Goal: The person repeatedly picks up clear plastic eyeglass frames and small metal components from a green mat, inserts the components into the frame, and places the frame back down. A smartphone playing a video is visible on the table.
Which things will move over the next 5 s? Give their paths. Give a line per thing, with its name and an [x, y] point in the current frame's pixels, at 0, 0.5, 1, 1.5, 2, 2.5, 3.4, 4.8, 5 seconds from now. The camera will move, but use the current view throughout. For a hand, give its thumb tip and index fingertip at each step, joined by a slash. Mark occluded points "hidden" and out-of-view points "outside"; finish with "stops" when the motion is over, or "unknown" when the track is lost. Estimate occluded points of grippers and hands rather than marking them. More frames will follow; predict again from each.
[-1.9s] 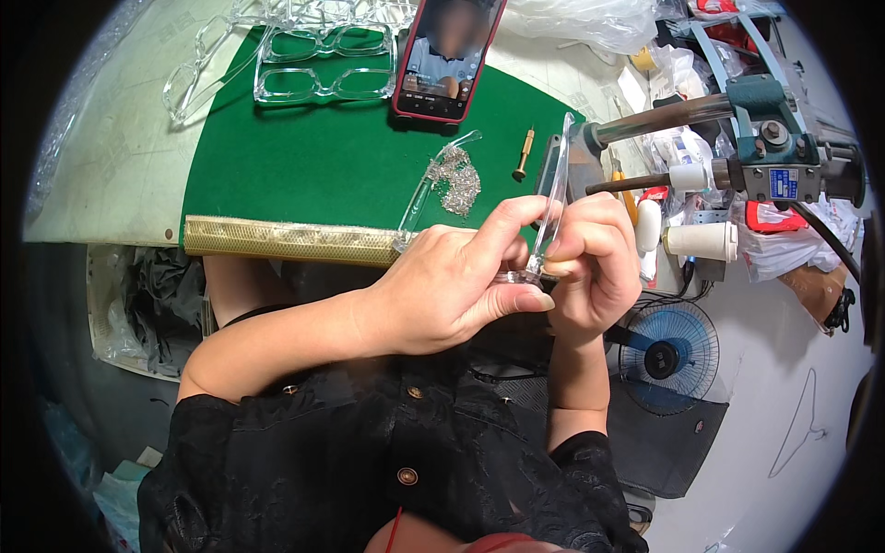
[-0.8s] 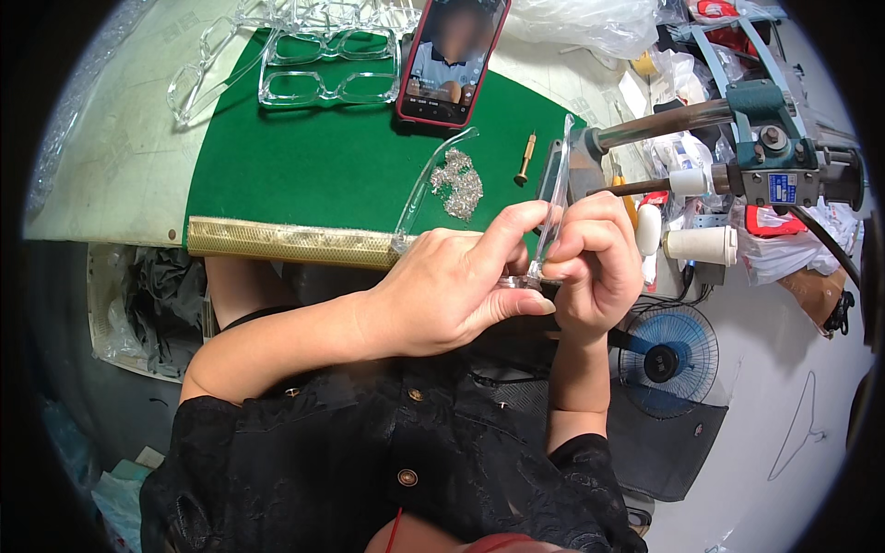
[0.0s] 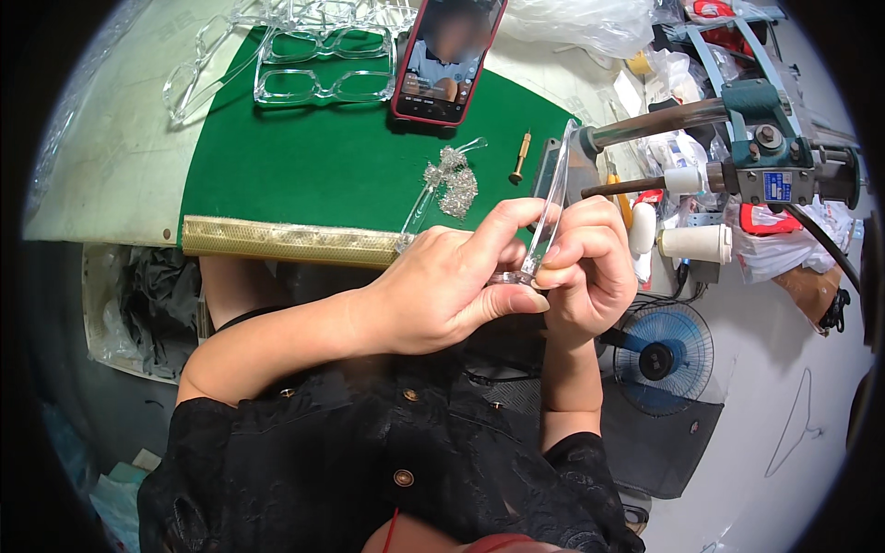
clear plastic eyeglass frame: [513, 276] [515, 280] [522, 265] [524, 266] [597, 240] [669, 214] [680, 210] [109, 130] [109, 130]
clear plastic eyeglass frame: [196, 65] [196, 65] [196, 65] [196, 65] [196, 65] [196, 65] [196, 65] [202, 135] [198, 166]
press lever with red ball knob: [834, 249] [834, 249] [834, 249] [834, 249] [834, 249] [834, 249] [789, 299] [815, 234] [815, 234]
left hand: [541, 309]/[536, 205] [541, 319]/[543, 214] [544, 295]/[553, 216] [550, 292]/[550, 218] [583, 277]/[601, 192] [627, 218]/[610, 203] [657, 212]/[641, 203] [187, 153]/[194, 137] [223, 141]/[231, 132]
right hand: [528, 261]/[548, 254] [529, 264]/[564, 244] [537, 344]/[547, 228] [535, 335]/[552, 230] [605, 248]/[586, 220] [683, 204]/[675, 197] [784, 336]/[784, 311] [545, 242]/[551, 241] [487, 243]/[484, 222]

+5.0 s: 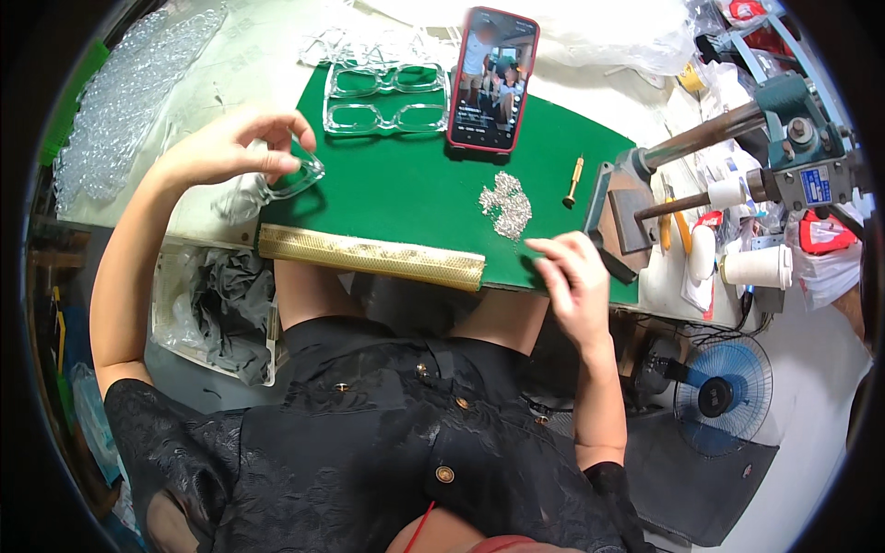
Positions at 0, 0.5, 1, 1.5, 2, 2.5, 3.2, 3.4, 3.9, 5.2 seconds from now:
clear plastic eyeglass frame: [274, 184] [293, 183] [282, 230] [311, 249] [498, 288] [537, 297] [537, 295] [538, 297] [543, 296] [630, 242]
left hand: [296, 164]/[302, 156] [310, 173]/[296, 176] [312, 242]/[307, 212] [342, 271]/[341, 212] [518, 320]/[546, 225] [551, 321]/[579, 231] [552, 321]/[578, 232] [552, 324]/[578, 232] [557, 324]/[583, 233] [631, 253]/[651, 195]
right hand: [539, 264]/[535, 243] [545, 264]/[542, 245] [530, 260]/[536, 253] [527, 260]/[533, 249] [580, 269]/[589, 271] [561, 288]/[582, 274] [561, 288]/[584, 274] [565, 286]/[586, 272] [572, 278]/[589, 275] [672, 249]/[662, 216]

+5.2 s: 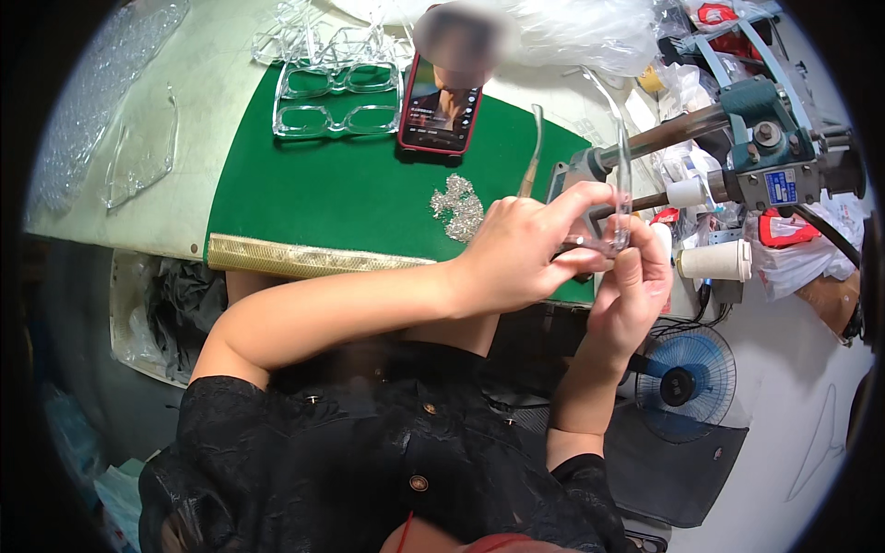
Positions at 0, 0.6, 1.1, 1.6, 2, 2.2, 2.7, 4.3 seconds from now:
clear plastic eyeglass frame: [586, 243] [661, 216] [672, 221] [648, 223] [575, 243] [524, 249] [309, 207] [504, 314]
press lever with red ball knob: [841, 242] [841, 242] [815, 291] [841, 239] stops
left hand: [587, 254]/[608, 196] [647, 226]/[652, 218] [657, 227]/[660, 221] [624, 226]/[633, 217] [543, 240]/[566, 232] [481, 234]/[510, 229] [251, 181]/[285, 148] [517, 353]/[524, 239]
right hand: [631, 250]/[620, 217] [692, 211]/[683, 211] [815, 317]/[824, 291] [754, 258]/[758, 234] [634, 237]/[620, 229] [585, 242]/[569, 229] [494, 265]/[501, 256] [517, 302]/[539, 283]

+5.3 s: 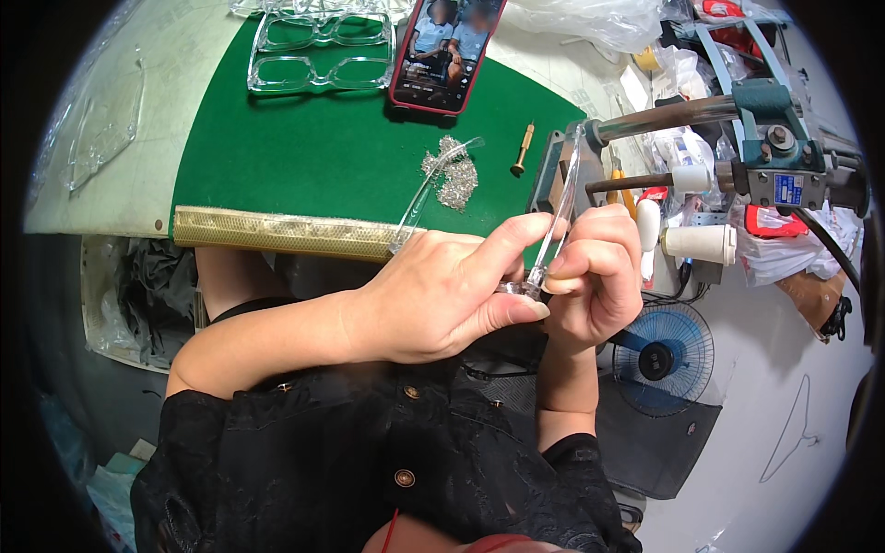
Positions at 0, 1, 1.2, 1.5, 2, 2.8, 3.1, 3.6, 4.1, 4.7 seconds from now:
clear plastic eyeglass frame: [516, 288] [524, 282] [531, 283] [532, 281] [530, 280] [635, 224] [671, 207] [675, 204] [635, 213] [68, 207]
press lever with red ball knob: [838, 249] [838, 249] [838, 249] [838, 249] [838, 249] [838, 249] [838, 249] [843, 258] [822, 234] [822, 234]
left hand: [541, 324]/[543, 216] [549, 317]/[550, 215] [556, 318]/[557, 215] [558, 309]/[560, 215] [551, 305]/[560, 210] [595, 228]/[592, 209] [642, 217]/[626, 203] [651, 203]/[637, 195] [602, 218]/[603, 201] [63, 218]/[84, 209]
right hand: [542, 274]/[555, 258] [544, 260]/[562, 252] [549, 265]/[567, 255] [554, 269]/[570, 255] [545, 275]/[583, 250] [658, 220]/[649, 200] [695, 202]/[686, 193] [842, 293]/[848, 253] [808, 277]/[820, 259] [581, 215]/[590, 206]

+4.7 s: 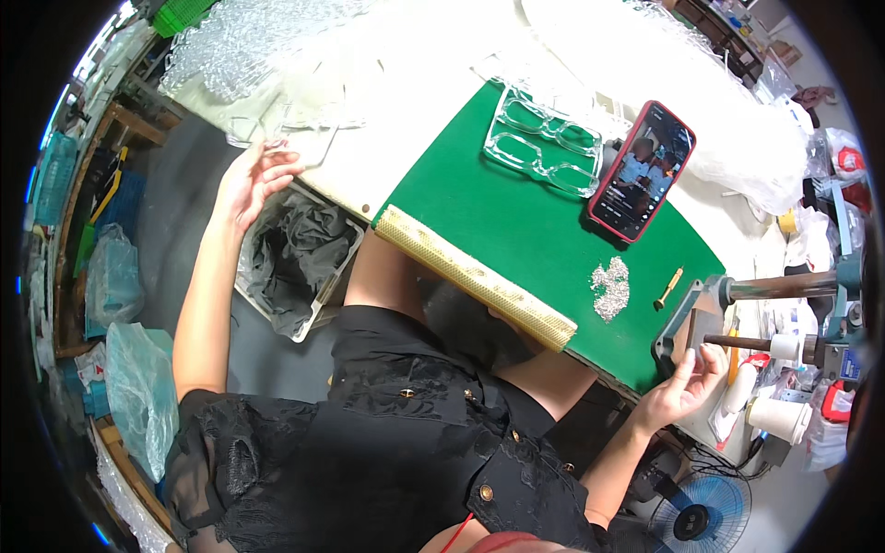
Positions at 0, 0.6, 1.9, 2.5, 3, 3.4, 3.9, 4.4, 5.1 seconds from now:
clear plastic eyeglass frame: [274, 135] [313, 95] stops
clear plastic eyeglass frame: [542, 165] [552, 151] [515, 275] [518, 276] [517, 282] [535, 294] [617, 371] stops
left hand: [262, 140]/[285, 147] [567, 131]/[573, 108] [546, 313]/[573, 222] [548, 313]/[577, 225] [547, 322]/[578, 232] [563, 343]/[600, 247] [616, 393]/[669, 329] stops
right hand: [691, 356]/[701, 350] [627, 353]/[634, 334] [626, 340]/[628, 331] [622, 343]/[626, 337] [616, 337]/[623, 333] [619, 331]/[625, 337] [647, 366]/[667, 366] [644, 368]/[662, 367] [653, 370]/[666, 364]

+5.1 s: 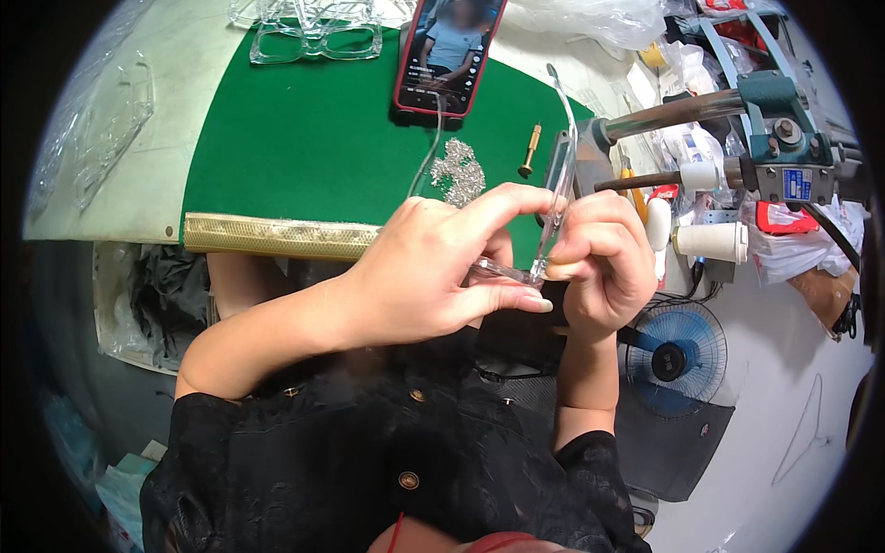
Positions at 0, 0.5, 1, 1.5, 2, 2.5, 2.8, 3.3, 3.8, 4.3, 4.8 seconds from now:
clear plastic eyeglass frame: [501, 270] [501, 272] [506, 267] [553, 227] [668, 216] [679, 198] [679, 193] [638, 224] [136, 236] [276, 202] [304, 205]
press lever with red ball knob: [839, 241] [839, 241] [839, 241] [839, 241] [839, 241] [839, 241] [845, 258] [834, 231] stops
left hand: [520, 298]/[547, 203] [522, 297]/[546, 201] [529, 300]/[548, 212] [560, 248]/[584, 168] [652, 216]/[659, 205] [657, 202]/[665, 197] [662, 198]/[667, 194] [606, 243]/[642, 196] [108, 152]/[93, 116] [250, 211]/[291, 87] [293, 213]/[303, 99]
right hand: [542, 259]/[557, 244] [542, 260]/[559, 243] [544, 264]/[562, 252] [579, 252]/[590, 193] [699, 210]/[694, 180] [710, 197]/[705, 192] [847, 304]/[852, 263] [784, 253]/[801, 234] [490, 257]/[489, 222] [498, 228]/[499, 221] [500, 224]/[500, 218]

